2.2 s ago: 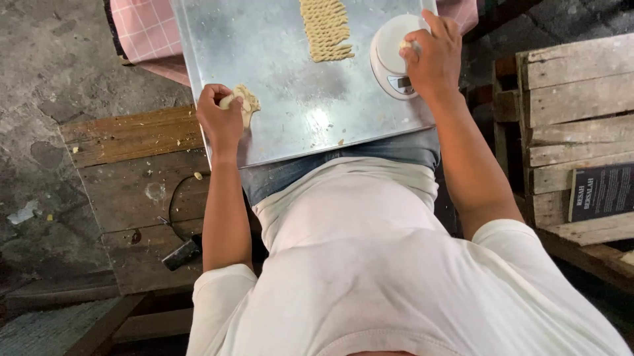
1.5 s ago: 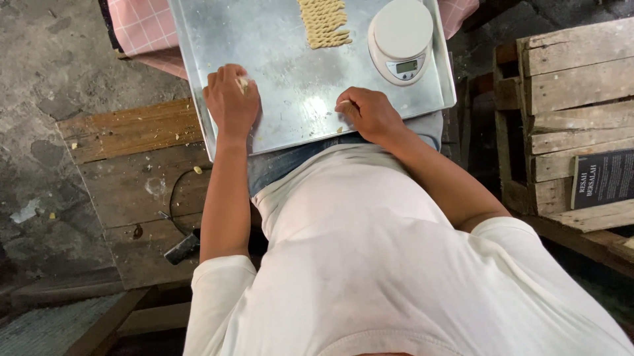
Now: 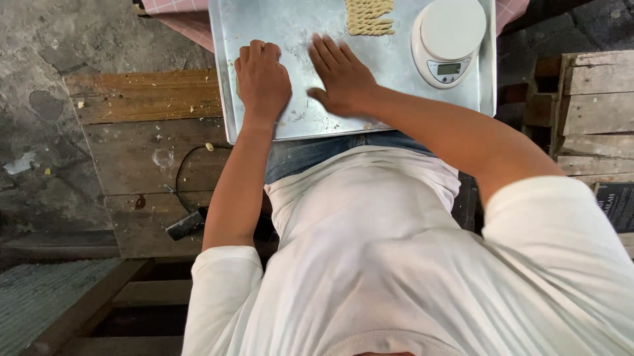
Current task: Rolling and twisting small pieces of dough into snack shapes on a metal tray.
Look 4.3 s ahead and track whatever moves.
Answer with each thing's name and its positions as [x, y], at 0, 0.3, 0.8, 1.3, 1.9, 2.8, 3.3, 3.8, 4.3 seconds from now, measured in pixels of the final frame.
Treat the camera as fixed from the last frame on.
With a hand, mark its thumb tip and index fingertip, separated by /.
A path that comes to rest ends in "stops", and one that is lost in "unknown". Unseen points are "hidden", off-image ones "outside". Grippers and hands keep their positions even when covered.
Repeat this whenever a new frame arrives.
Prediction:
large lump of dough: hidden hidden hidden hidden hidden hidden hidden [272, 71] [259, 82]
small piece of dough: hidden hidden hidden hidden hidden [306, 55] [312, 71] [317, 74] hidden
left hand: [272, 65]/[278, 58] [270, 66]/[276, 59] [271, 50]/[273, 41] [270, 54]/[272, 42] [269, 51]/[272, 40] [275, 48]/[273, 38] [276, 45]/[273, 37] [267, 47]/[266, 34] [331, 87]/[324, 57]
right hand: [307, 89]/[310, 45] [280, 40]/[285, 3] [288, 54]/[288, 14] [304, 95]/[305, 51] [299, 95]/[300, 50] [297, 68]/[304, 20] [309, 98]/[311, 52] [317, 88]/[313, 53] [336, 80]/[328, 50]

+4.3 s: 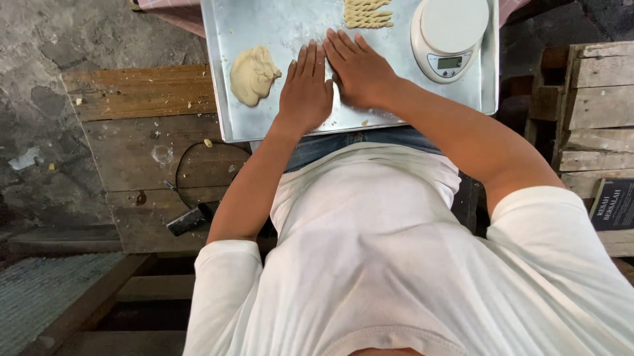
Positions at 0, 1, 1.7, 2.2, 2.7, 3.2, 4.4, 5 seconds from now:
small piece of dough: hidden hidden hidden hidden [332, 69] [339, 64] hidden [352, 59]
left hand: [328, 79]/[321, 48] [323, 92]/[321, 61] [335, 102]/[327, 69] [341, 107]/[327, 76] [310, 73]/[314, 78] [318, 72]/[322, 72] [354, 88]/[349, 54] [348, 89]/[348, 54]
right hand: [333, 72]/[324, 40] [331, 90]/[328, 55] [341, 90]/[335, 60] [341, 93]/[336, 66] [355, 66]/[351, 65] [359, 71]/[352, 53] [357, 77]/[352, 44] [361, 85]/[357, 52]

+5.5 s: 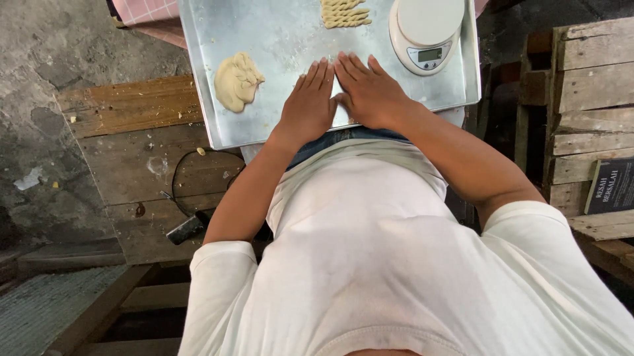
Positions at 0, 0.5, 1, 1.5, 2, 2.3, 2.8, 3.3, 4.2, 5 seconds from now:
small piece of dough: [334, 67] [335, 74] [336, 78] [340, 81] hidden hidden hidden hidden hidden [339, 80]
left hand: [334, 97]/[332, 66] [333, 102]/[328, 73] [334, 108]/[327, 79] [330, 110]/[322, 83] [337, 95]/[332, 65] [339, 93]/[334, 63] [338, 94]/[335, 62] [339, 92]/[335, 62] [339, 104]/[336, 74] [337, 109]/[336, 83]
right hand: [337, 95]/[336, 63] [343, 97]/[339, 66] [348, 106]/[345, 73] [361, 104]/[359, 74] [338, 91]/[337, 60] [339, 86]/[338, 56] [338, 90]/[338, 58] [341, 88]/[341, 58] [341, 103]/[340, 72] [341, 108]/[343, 79]

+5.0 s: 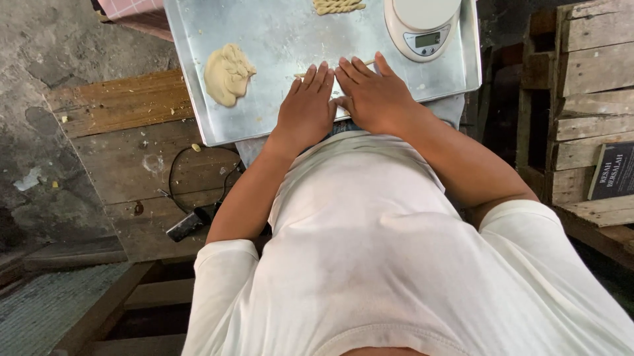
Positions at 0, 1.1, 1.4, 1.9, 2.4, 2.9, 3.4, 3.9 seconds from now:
small piece of dough: [334, 69] [338, 65] [340, 68] [339, 82] [338, 79] [338, 83] [335, 85] [346, 97]
left hand: [332, 101]/[331, 72] [332, 94]/[318, 63] [328, 98]/[316, 66] [289, 98]/[286, 71] [296, 88]/[296, 89] [332, 101]/[333, 90] [327, 93]/[332, 70] [337, 81]/[340, 83]
right hand: [336, 100]/[338, 69] [352, 86]/[358, 52] [358, 95]/[363, 60] [397, 85]/[387, 62] [381, 69]/[380, 73] [346, 92]/[347, 98] [337, 100]/[342, 96] [360, 98]/[350, 100]

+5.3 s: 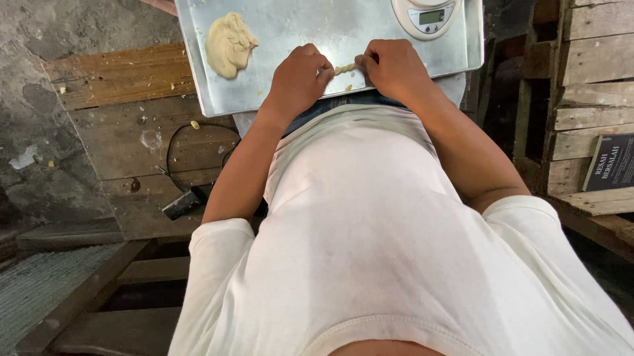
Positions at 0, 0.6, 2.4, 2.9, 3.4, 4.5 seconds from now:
large lump of dough: [230, 44] [230, 44] [230, 44] [230, 44] [230, 44] [202, 11]
right hand: [360, 56]/[366, 72] [357, 59]/[383, 79] unknown

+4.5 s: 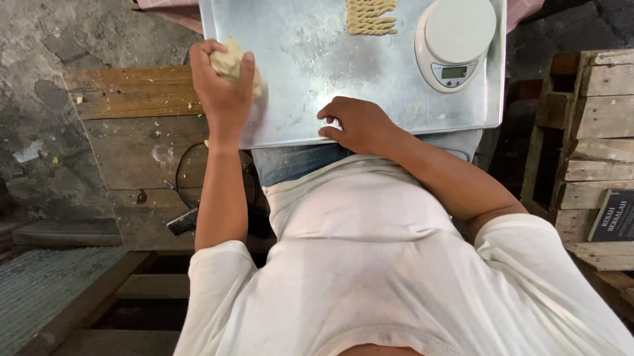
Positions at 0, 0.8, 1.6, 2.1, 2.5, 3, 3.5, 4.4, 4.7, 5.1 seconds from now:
large lump of dough: [233, 64] [273, 102] [268, 77] [285, 112] [281, 116] [274, 93] [262, 107] [272, 79] [273, 85] [277, 89]
left hand: [248, 55]/[228, 55] [294, 97]/[278, 99] [271, 40]/[263, 67] [290, 87]/[285, 93] [297, 131]/[290, 104] [256, 75]/[259, 67] [286, 108]/[270, 98] [277, 48]/[264, 64] [260, 68]/[260, 81] [285, 85]/[290, 76]

